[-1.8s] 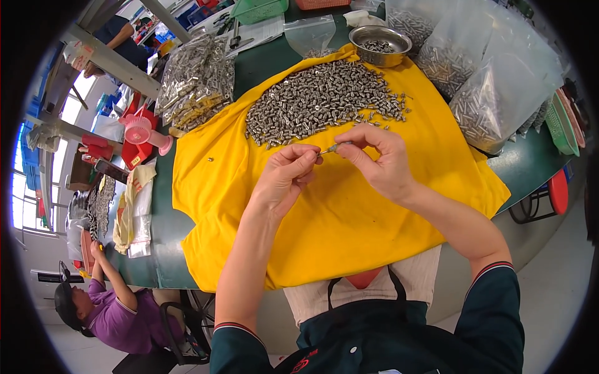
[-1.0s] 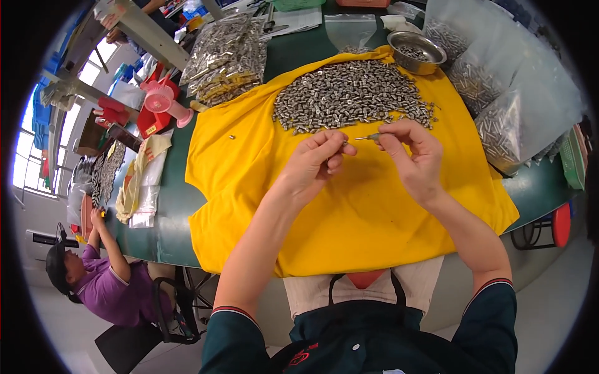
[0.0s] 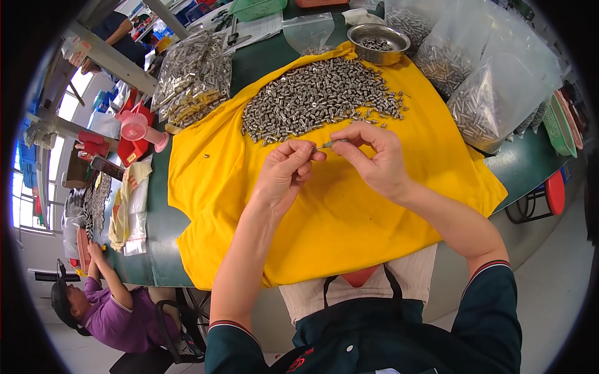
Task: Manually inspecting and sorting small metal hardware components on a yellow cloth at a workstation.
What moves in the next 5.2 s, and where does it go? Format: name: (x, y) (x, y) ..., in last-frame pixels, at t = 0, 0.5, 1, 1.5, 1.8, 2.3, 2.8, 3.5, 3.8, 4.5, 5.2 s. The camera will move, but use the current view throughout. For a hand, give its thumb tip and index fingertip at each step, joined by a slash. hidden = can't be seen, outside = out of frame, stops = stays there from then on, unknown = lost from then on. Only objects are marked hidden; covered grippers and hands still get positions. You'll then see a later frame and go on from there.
thread gauge with green handle: (330, 144) (329, 144) (329, 141) (345, 128) (344, 128) (341, 130) (341, 132) (335, 141) (333, 144) (334, 140) (330, 145)
small silver metal part: (315, 148) (316, 147) (315, 143) (267, 149) (242, 153) (207, 159) stops
small silver metal part: hidden hidden hidden hidden hidden hidden (289, 141) (315, 147) (317, 149) (311, 147) (316, 149)
left hand: (302, 145)/(308, 148) (303, 144)/(309, 147) (303, 143)/(308, 143) (203, 145)/(201, 147) (230, 142)/(226, 140) (266, 145)/(261, 145) (280, 145)/(273, 148) (304, 144)/(310, 142) (305, 145)/(312, 145) (302, 140)/(311, 140) (303, 143)/(306, 147)
right hand: (336, 147)/(334, 142) (336, 147)/(333, 141) (336, 142)/(335, 139) (353, 124)/(352, 126) (351, 124)/(350, 126) (349, 126)/(349, 128) (348, 126)/(347, 129) (341, 143)/(343, 137) (339, 145)/(341, 139) (343, 136)/(343, 134) (337, 145)/(338, 140)

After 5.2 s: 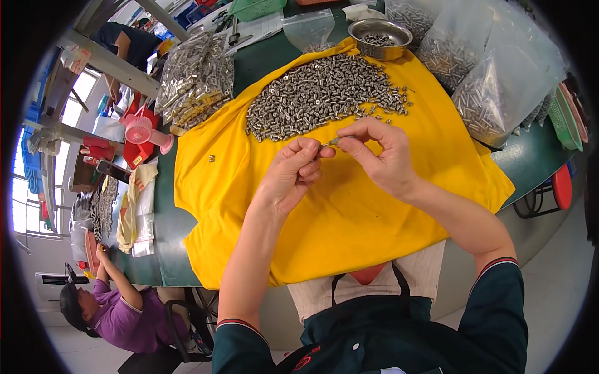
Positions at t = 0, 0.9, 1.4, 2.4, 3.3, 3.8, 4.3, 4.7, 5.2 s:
thread gauge with green handle: (334, 142) (342, 131) (341, 132) (338, 136) (350, 118) (337, 139) (334, 142) (342, 126) (341, 130)
left hand: (307, 141)/(310, 145) (305, 138)/(309, 142) (209, 153)/(205, 153) (303, 143)/(308, 140) (303, 145)/(305, 139) (306, 140)/(311, 146) (309, 143)/(311, 149) (262, 126)/(265, 135) (284, 139)/(279, 138)
right hand: (341, 142)/(341, 138) (346, 131)/(346, 132) (349, 127)/(349, 130) (345, 135)/(346, 132) (354, 122)/(353, 120) (343, 139)/(344, 135) (341, 144)/(341, 139) (351, 122)/(350, 124) (349, 126)/(347, 126)

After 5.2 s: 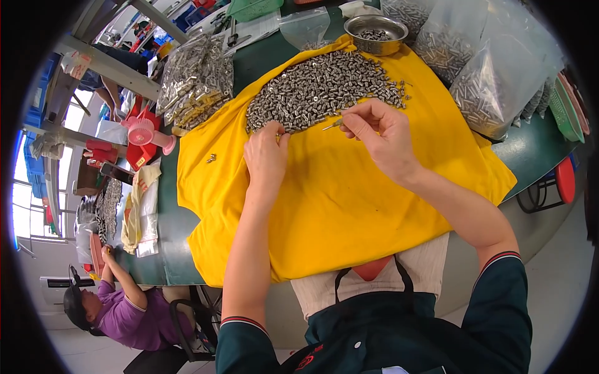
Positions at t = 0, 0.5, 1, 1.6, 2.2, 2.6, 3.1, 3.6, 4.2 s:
thread gauge with green handle: (338, 123) (335, 126) (334, 131) (339, 123) (332, 133) (330, 134) (342, 112) (342, 120) (334, 132)
small silver metal part: hidden (303, 136) (317, 139) (310, 136) (318, 140) (316, 138) hidden hidden hidden
left hand: (283, 136)/(278, 134) (291, 135)/(293, 133) (306, 138)/(311, 136) (301, 132)/(307, 132) (306, 134)/(312, 140) (304, 135)/(308, 140) (267, 123)/(270, 130) (295, 129)/(296, 133) (307, 138)/(311, 141)
right hand: (345, 120)/(344, 120) (343, 124)/(343, 123) (340, 131)/(340, 127) (345, 123)/(344, 120) (338, 134)/(338, 129) (337, 136)/(335, 131) (351, 111)/(348, 112) (349, 118)/(347, 118) (340, 131)/(340, 130)

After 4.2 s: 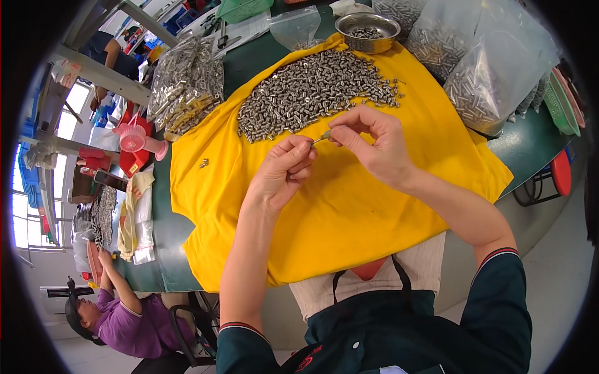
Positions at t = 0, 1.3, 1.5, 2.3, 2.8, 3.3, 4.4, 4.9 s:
thread gauge with green handle: (327, 135) (325, 137) (324, 136) (337, 117) (326, 135) (335, 117) (324, 136) (334, 117)
left hand: (299, 141)/(304, 144) (298, 140)/(304, 143) (297, 141)/(302, 144) (286, 130)/(284, 131) (299, 146)/(303, 143) (296, 145)/(301, 141) (299, 140)/(302, 141) (266, 126)/(269, 136)
right hand: (333, 133)/(332, 132) (331, 136)/(332, 134) (330, 134)/(330, 135) (344, 114)/(342, 116) (332, 133)/(332, 133) (338, 119)/(338, 120) (330, 137)/(329, 135) (342, 111)/(340, 115)

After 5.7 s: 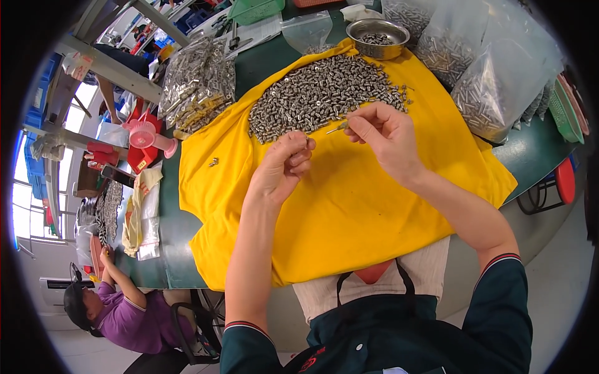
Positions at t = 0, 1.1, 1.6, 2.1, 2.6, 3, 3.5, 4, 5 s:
thread gauge with green handle: (342, 126) (343, 127) (336, 136) (343, 134) (350, 122) (342, 124) (338, 136) stops
small silver metal part: (307, 137) (319, 142) (322, 141) (328, 141) hidden hidden hidden hidden hidden
left hand: (300, 138)/(299, 139) (310, 140)/(318, 134) (308, 138)/(314, 141) (317, 138)/(318, 140) (301, 128)/(295, 131) (298, 136)/(294, 134) (307, 142)/(313, 144) (310, 144)/(313, 148) (308, 141)/(314, 143)
right hand: (350, 122)/(348, 125) (348, 126)/(347, 127) (341, 135)/(342, 133) (351, 132)/(348, 129) (357, 117)/(355, 119) (347, 119)/(346, 122) (345, 133)/(344, 134) (343, 139)/(341, 136) (342, 138)/(343, 134)

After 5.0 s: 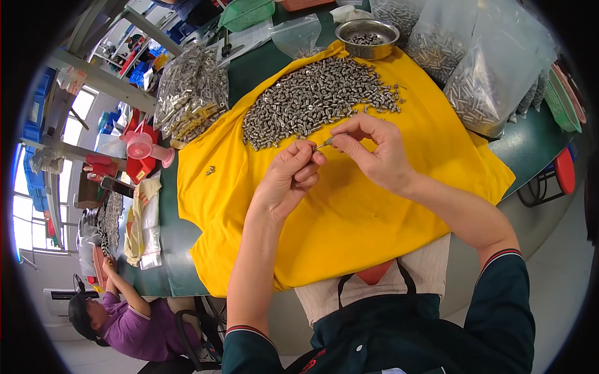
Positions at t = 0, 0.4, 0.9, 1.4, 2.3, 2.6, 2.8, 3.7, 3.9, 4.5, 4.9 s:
thread gauge with green handle: (328, 141) (330, 135) (334, 125) (342, 128) (330, 138) (340, 118) (332, 136) (336, 124) (334, 128) (330, 142) (330, 143)
small silver metal part: hidden hidden hidden (313, 136) (315, 147) (309, 149) (314, 145) (312, 146) (308, 142) (314, 149) (316, 151)
left hand: (301, 146)/(307, 148) (290, 140)/(295, 144) (295, 137)/(289, 137) (304, 139)/(304, 142) (305, 147)/(311, 142) (303, 147)/(309, 141) (304, 144)/(311, 142) (303, 143)/(304, 144) (302, 143)/(308, 145) (303, 147)/(310, 148) (304, 150)/(312, 148)
right hand: (335, 142)/(335, 138) (338, 133)/(335, 131) (342, 122)/(340, 122) (349, 125)/(346, 124) (337, 134)/(336, 135) (344, 119)/(343, 122) (339, 131)/(339, 132) (345, 123)/(343, 123) (342, 126)/(342, 126) (337, 141)/(336, 138) (336, 144)/(335, 139)

